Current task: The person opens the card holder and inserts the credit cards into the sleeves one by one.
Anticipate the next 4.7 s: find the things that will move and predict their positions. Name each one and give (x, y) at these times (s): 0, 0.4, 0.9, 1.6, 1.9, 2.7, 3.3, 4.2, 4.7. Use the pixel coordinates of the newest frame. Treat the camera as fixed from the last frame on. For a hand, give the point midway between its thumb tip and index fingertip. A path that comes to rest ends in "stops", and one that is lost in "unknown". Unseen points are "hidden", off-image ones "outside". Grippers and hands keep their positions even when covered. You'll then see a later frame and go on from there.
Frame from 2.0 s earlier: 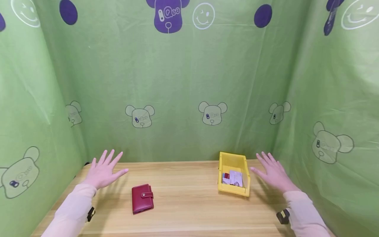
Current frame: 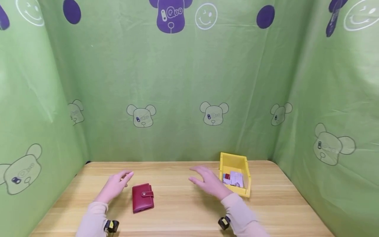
red leather card holder: (143, 198) (143, 198) (143, 198) (148, 200) (156, 201) (179, 205) (187, 205) stops
left hand: (143, 171) (144, 179) (144, 189) (150, 191) (158, 192) (181, 195) (189, 194) (189, 201) (189, 201)
right hand: (198, 172) (178, 182) (164, 194) (167, 200) (175, 202) (197, 208) (205, 209) (198, 201) (199, 201)

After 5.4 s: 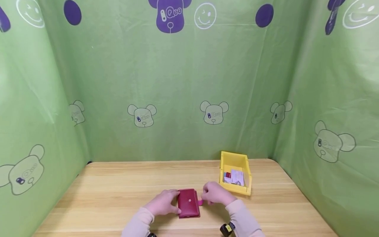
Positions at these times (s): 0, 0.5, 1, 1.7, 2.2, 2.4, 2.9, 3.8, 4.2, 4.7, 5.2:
red leather card holder: (188, 203) (188, 203) (188, 203) (191, 204) (191, 204) (188, 205) (182, 204) stops
left hand: (190, 200) (190, 200) (190, 201) (198, 201) (202, 198) (195, 196) (177, 199) (173, 205) unknown
right hand: (212, 197) (217, 198) (206, 199) (205, 203) (205, 203) (205, 203) (205, 203) (206, 202) (215, 187) (239, 165) (238, 165)

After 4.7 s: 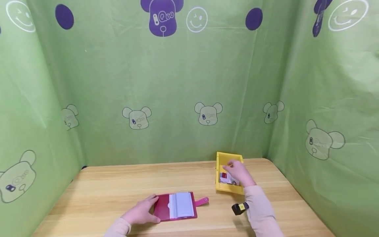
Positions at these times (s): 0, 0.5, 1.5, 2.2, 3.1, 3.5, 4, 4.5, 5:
pale lilac credit card: (232, 179) (227, 179) (224, 176) (225, 174) (223, 172) (224, 170) (226, 167) (226, 166) (216, 167)

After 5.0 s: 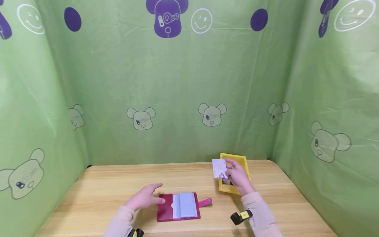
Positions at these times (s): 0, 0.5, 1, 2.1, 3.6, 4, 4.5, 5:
pale lilac credit card: (220, 169) (202, 177) (191, 185) (175, 188) (173, 203) (176, 204) stops
left hand: (173, 191) (184, 180) (191, 181) (178, 182) (177, 195) (180, 197) stops
right hand: (234, 166) (216, 173) (205, 180) (201, 193) unknown

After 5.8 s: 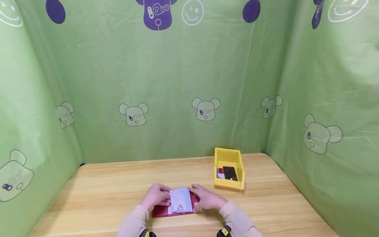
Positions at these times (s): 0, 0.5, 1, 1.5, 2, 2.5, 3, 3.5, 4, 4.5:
pale lilac credit card: (178, 201) (181, 200) (181, 200) (180, 201) (181, 200) (172, 199) (165, 201) stops
left hand: (180, 192) (184, 193) (186, 194) (191, 194) (192, 195) (181, 190) (168, 195) (166, 193) (167, 201) (167, 201)

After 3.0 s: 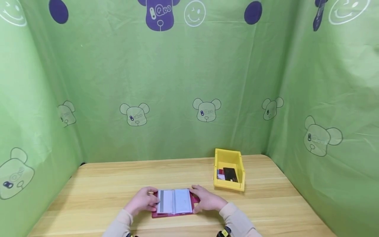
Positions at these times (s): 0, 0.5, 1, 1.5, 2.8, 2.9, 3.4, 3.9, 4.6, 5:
black credit card: (230, 175) (230, 175) (230, 175) (230, 175) (228, 176) (228, 176) (227, 176) (224, 175) stops

